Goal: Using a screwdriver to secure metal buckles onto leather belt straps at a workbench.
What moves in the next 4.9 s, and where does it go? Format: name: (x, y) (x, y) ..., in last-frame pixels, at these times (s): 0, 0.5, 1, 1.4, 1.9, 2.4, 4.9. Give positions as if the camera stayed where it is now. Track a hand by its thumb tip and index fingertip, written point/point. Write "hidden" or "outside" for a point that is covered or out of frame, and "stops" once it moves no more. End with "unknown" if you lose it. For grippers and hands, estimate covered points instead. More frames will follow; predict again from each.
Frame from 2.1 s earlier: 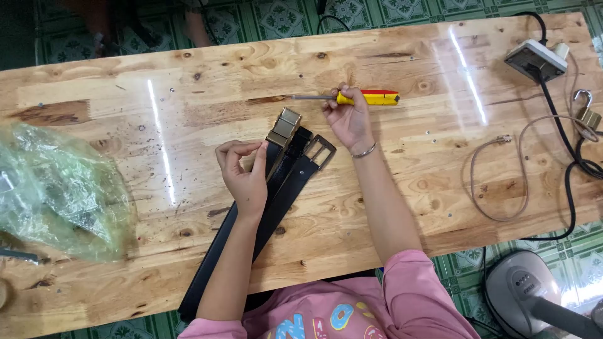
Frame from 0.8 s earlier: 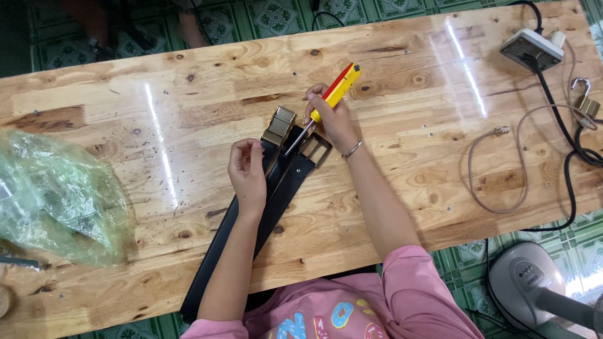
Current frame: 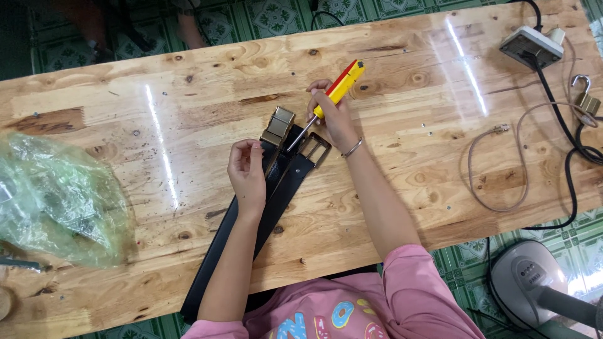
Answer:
yellow and red screwdriver: (329, 103) (328, 103) (336, 99) (334, 103) (332, 104) (330, 103) (347, 88)
textured black belt with black buckle: (276, 175) (276, 175) (276, 175) (293, 142) (293, 141) (295, 141) (248, 222)
left hand: (253, 145)/(259, 144) (271, 146)/(272, 145) (282, 155)/(286, 147) (288, 157)/(284, 146) (294, 159)/(285, 146) (295, 159)/(286, 146) unknown
right hand: (312, 91)/(310, 88) (311, 93)/(309, 90) (321, 90)/(320, 84) (320, 92)/(317, 89) (315, 97)/(311, 93) (315, 97)/(311, 91) (339, 71)/(339, 69)

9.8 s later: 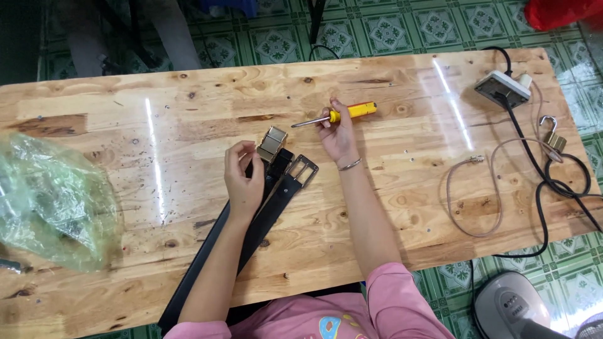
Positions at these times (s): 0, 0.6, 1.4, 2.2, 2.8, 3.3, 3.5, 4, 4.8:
yellow and red screwdriver: (339, 115) (339, 115) (339, 115) (339, 115) (339, 116) (337, 115) (333, 116) (318, 122) (325, 123)
left hand: (255, 156)/(252, 144) (275, 162)/(251, 151) (270, 160)/(251, 153) (268, 159)/(260, 151) (268, 158)/(263, 151) (268, 159)/(243, 132) (268, 160)/(243, 133) (269, 161)/(247, 134) (268, 161)/(253, 137)
right hand: (333, 103)/(333, 100) (333, 104)/(333, 101) (333, 103)/(332, 99) (332, 103)/(331, 100) (333, 103)/(332, 101) (331, 104)/(331, 105) (326, 105)/(327, 106) (303, 114)/(306, 112) (313, 109)/(315, 110)

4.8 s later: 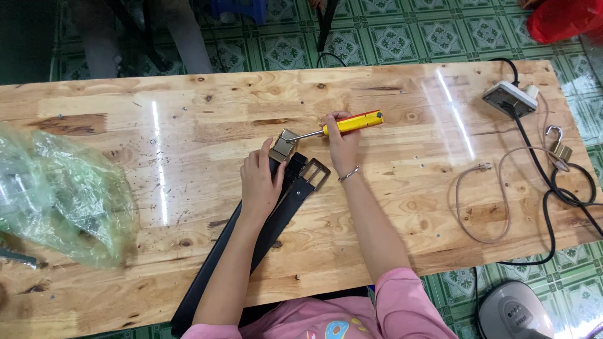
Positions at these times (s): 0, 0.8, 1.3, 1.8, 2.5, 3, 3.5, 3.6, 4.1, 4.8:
yellow and red screwdriver: (338, 127) (336, 126) (343, 126) (344, 128) (331, 140) stops
black belt with gold plate buckle: (228, 226) (228, 226) (229, 225) (229, 225) (221, 236) stops
left hand: (283, 163)/(270, 139) (283, 163)/(271, 140) (283, 163)/(271, 141) (282, 163)/(269, 140) (281, 166)/(264, 156) stops
right hand: (327, 114)/(329, 115) (321, 118)/(323, 120) (332, 114)/(334, 117) (333, 119)/(333, 122) (329, 126)/(322, 134) stops

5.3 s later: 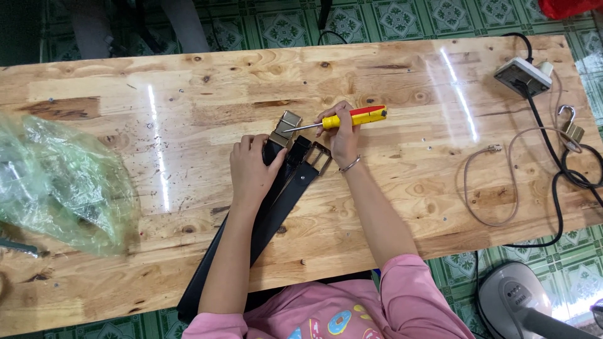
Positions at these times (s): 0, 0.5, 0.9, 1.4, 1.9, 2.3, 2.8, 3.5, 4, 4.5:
yellow and red screwdriver: (339, 121) (336, 116) (342, 117) (358, 125) (350, 126) (348, 126) (349, 127) (349, 126) (348, 125) (369, 121)
black belt with gold plate buckle: (225, 221) (226, 220) (226, 221) (224, 218) (233, 209) stops
textured black belt with black buckle: (277, 183) (277, 183) (277, 183) (277, 183) (277, 183) (277, 183) (293, 161) stops
left hand: (285, 149)/(267, 140) (284, 150)/(267, 139) (285, 150)/(268, 139) (283, 144)/(276, 143) (296, 168)/(283, 158) (297, 167)/(286, 159) (301, 167)/(287, 158) (304, 164)/(290, 157) (303, 163)/(289, 156) (306, 165)/(294, 149)
right hand: (337, 106)/(331, 115) (332, 104)/(327, 114) (339, 101)/(335, 112) (357, 109)/(357, 110) (348, 111)/(349, 111) (346, 111)/(344, 113) (347, 110)/(347, 114) (346, 110)/(342, 122) (346, 108)/(342, 120) (377, 107)/(369, 115)

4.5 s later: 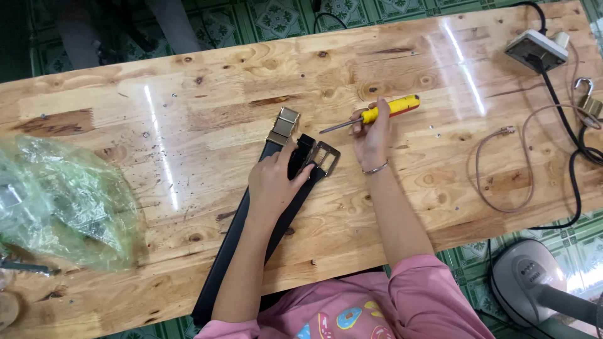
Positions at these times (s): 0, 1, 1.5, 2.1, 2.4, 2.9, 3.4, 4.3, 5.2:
yellow and red screwdriver: (373, 113) (374, 119) (371, 128) (372, 126) (376, 122) (378, 118) (377, 115) (378, 113) (378, 108)
black belt with gold plate buckle: (238, 219) (238, 219) (245, 223) (247, 222) (249, 221) (247, 220) (235, 217) (244, 210) (252, 208)
textured black belt with black buckle: (296, 161) (298, 161) (297, 162) (293, 156) (298, 146) (281, 176) stops
left hand: (309, 166)/(295, 149) (307, 171)/(300, 156) (302, 153)/(300, 141) (296, 165)/(289, 152) (303, 154)/(295, 140) (294, 151)/(280, 134) (273, 154)/(259, 141) (281, 140)/(268, 127) (294, 148)/(275, 123)
right hand: (381, 98)/(372, 106) (373, 103)/(372, 105) (360, 115)/(363, 116) (363, 113)/(366, 111) (369, 110)/(371, 108) (369, 105)/(371, 105) (372, 101)/(372, 103) (377, 98)/(375, 99) (377, 94)/(374, 96)

